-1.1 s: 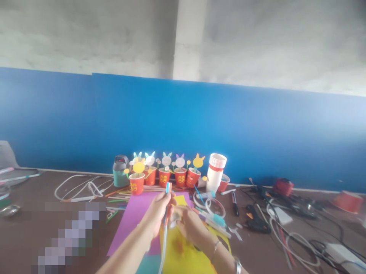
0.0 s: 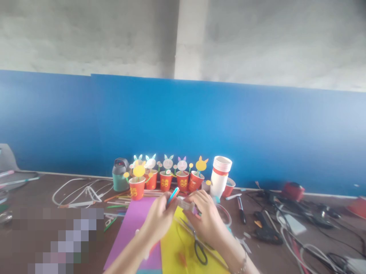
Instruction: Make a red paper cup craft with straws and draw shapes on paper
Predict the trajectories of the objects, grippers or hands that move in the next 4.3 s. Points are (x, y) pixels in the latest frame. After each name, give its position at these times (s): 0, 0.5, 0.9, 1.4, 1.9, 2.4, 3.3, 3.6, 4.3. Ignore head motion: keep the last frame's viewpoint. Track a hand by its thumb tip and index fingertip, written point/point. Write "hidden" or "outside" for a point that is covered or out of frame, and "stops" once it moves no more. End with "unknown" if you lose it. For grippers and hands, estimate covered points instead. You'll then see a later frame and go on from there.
bundle of colored straws: (170, 201) (159, 215) (167, 200) (168, 200) (170, 201) (174, 210) (181, 210) (173, 202) (180, 209)
roll of clear tape: (185, 204) (187, 210) (185, 213) (183, 206) (197, 211) stops
left hand: (179, 197)/(177, 205) (176, 196)/(177, 188) (180, 196)/(179, 207) (177, 197)/(176, 205) (180, 197)/(178, 203) (186, 200)/(187, 203) (194, 207)/(194, 215) (184, 199)/(183, 208) (191, 206)/(192, 214)
right hand: (188, 208)/(185, 206) (191, 203)/(185, 203) (188, 200)/(182, 201) (183, 211)/(179, 199) (188, 202)/(186, 215) (192, 198)/(189, 206) (191, 204)/(189, 208) (192, 205)/(193, 216) (190, 202)/(188, 209)

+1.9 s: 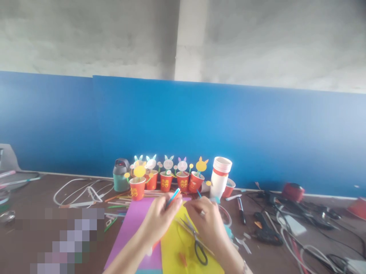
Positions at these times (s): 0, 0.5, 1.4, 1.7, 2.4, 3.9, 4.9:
bundle of colored straws: (170, 201) (174, 210) (181, 210) (173, 203) (180, 209) (179, 230) (179, 234)
roll of clear tape: (197, 211) (195, 208) (197, 209) (196, 211) (197, 209) (195, 220) (196, 226)
left hand: (180, 197)/(179, 203) (187, 200)/(187, 203) (194, 207)/(194, 215) (184, 199)/(183, 209) (191, 206)/(192, 214) (193, 210)/(198, 230) (192, 218)/(195, 242)
right hand: (188, 203)/(187, 215) (192, 199)/(190, 206) (191, 204)/(189, 209) (193, 205)/(193, 216) (190, 203)/(189, 209) (192, 205)/(193, 210) (191, 209)/(192, 213)

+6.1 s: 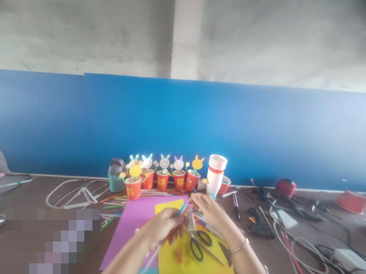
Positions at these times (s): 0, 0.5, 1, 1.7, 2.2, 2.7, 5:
bundle of colored straws: (176, 218) (179, 219) (183, 230) (183, 229) (170, 230) hidden hidden
roll of clear tape: (191, 220) (191, 225) (186, 216) (184, 211) (179, 203) (179, 206) (186, 197)
left hand: (188, 213)/(186, 225) (187, 217)/(187, 232) (194, 234)/(188, 250) (194, 227)/(188, 250) (186, 214)/(184, 228) (186, 213)/(188, 216) unknown
right hand: (192, 196)/(190, 205) (189, 222)/(185, 221) (194, 218)/(180, 211) (181, 211)/(180, 200) (180, 210)/(178, 193) (185, 197)/(181, 195) (187, 191)/(180, 195)

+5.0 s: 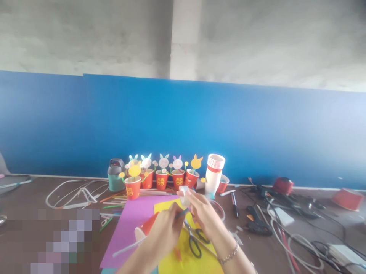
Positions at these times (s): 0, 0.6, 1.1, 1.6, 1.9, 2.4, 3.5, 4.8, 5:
bundle of colored straws: hidden hidden (167, 205) (168, 212) (167, 221) (169, 207) (170, 223) (172, 204) (173, 204)
roll of clear tape: (184, 196) (177, 201) (178, 203) (181, 204) (182, 205) (180, 201) (179, 201) (179, 203) (182, 204)
right hand: (186, 189)/(179, 194) (177, 200)/(169, 192) (179, 201)/(178, 216) (184, 202)/(189, 217) (183, 204)/(191, 219) (181, 205)/(183, 214) (179, 203)/(178, 210) (182, 203)/(183, 212) (184, 202)/(186, 210)

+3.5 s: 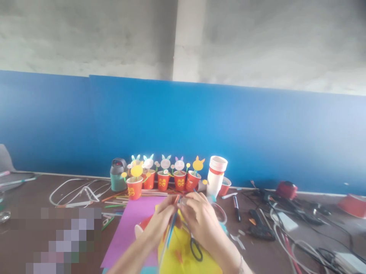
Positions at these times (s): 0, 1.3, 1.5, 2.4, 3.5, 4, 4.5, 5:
bundle of colored straws: (172, 225) (174, 205) (175, 205) (170, 213) (171, 205) (170, 202) (170, 201) (173, 203)
left hand: (183, 201)/(187, 201) (177, 198)/(177, 208) (179, 198)/(177, 210) (179, 196)/(178, 203) (174, 203)/(180, 199) (172, 203)/(178, 197) (177, 197)/(179, 197) (181, 201)/(181, 202)
right hand: (182, 204)/(180, 211) (184, 204)/(185, 214) (187, 203)/(188, 212) (188, 203)/(189, 213) (185, 205)/(188, 216) (180, 206)/(181, 216) (183, 203)/(183, 211) (182, 205)/(186, 214)

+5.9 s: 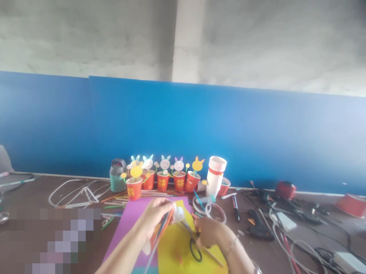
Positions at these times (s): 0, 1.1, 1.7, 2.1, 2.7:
bundle of colored straws: (164, 226) (157, 212) (157, 212) (160, 209) (152, 238)
roll of clear tape: (178, 215) (178, 230) (178, 229) (182, 226) (187, 223)
black-handled scissors: (194, 239) (191, 220) (191, 219) (193, 212) (195, 205)
red paper cup: (154, 237) (163, 244) stops
left hand: (177, 202)/(173, 209) (174, 216)/(179, 220) (175, 212)/(181, 214) (175, 199)/(176, 200) (173, 194)/(176, 203)
right hand: (203, 247)/(198, 238) (205, 228)/(194, 221) (205, 226)/(195, 222) unknown

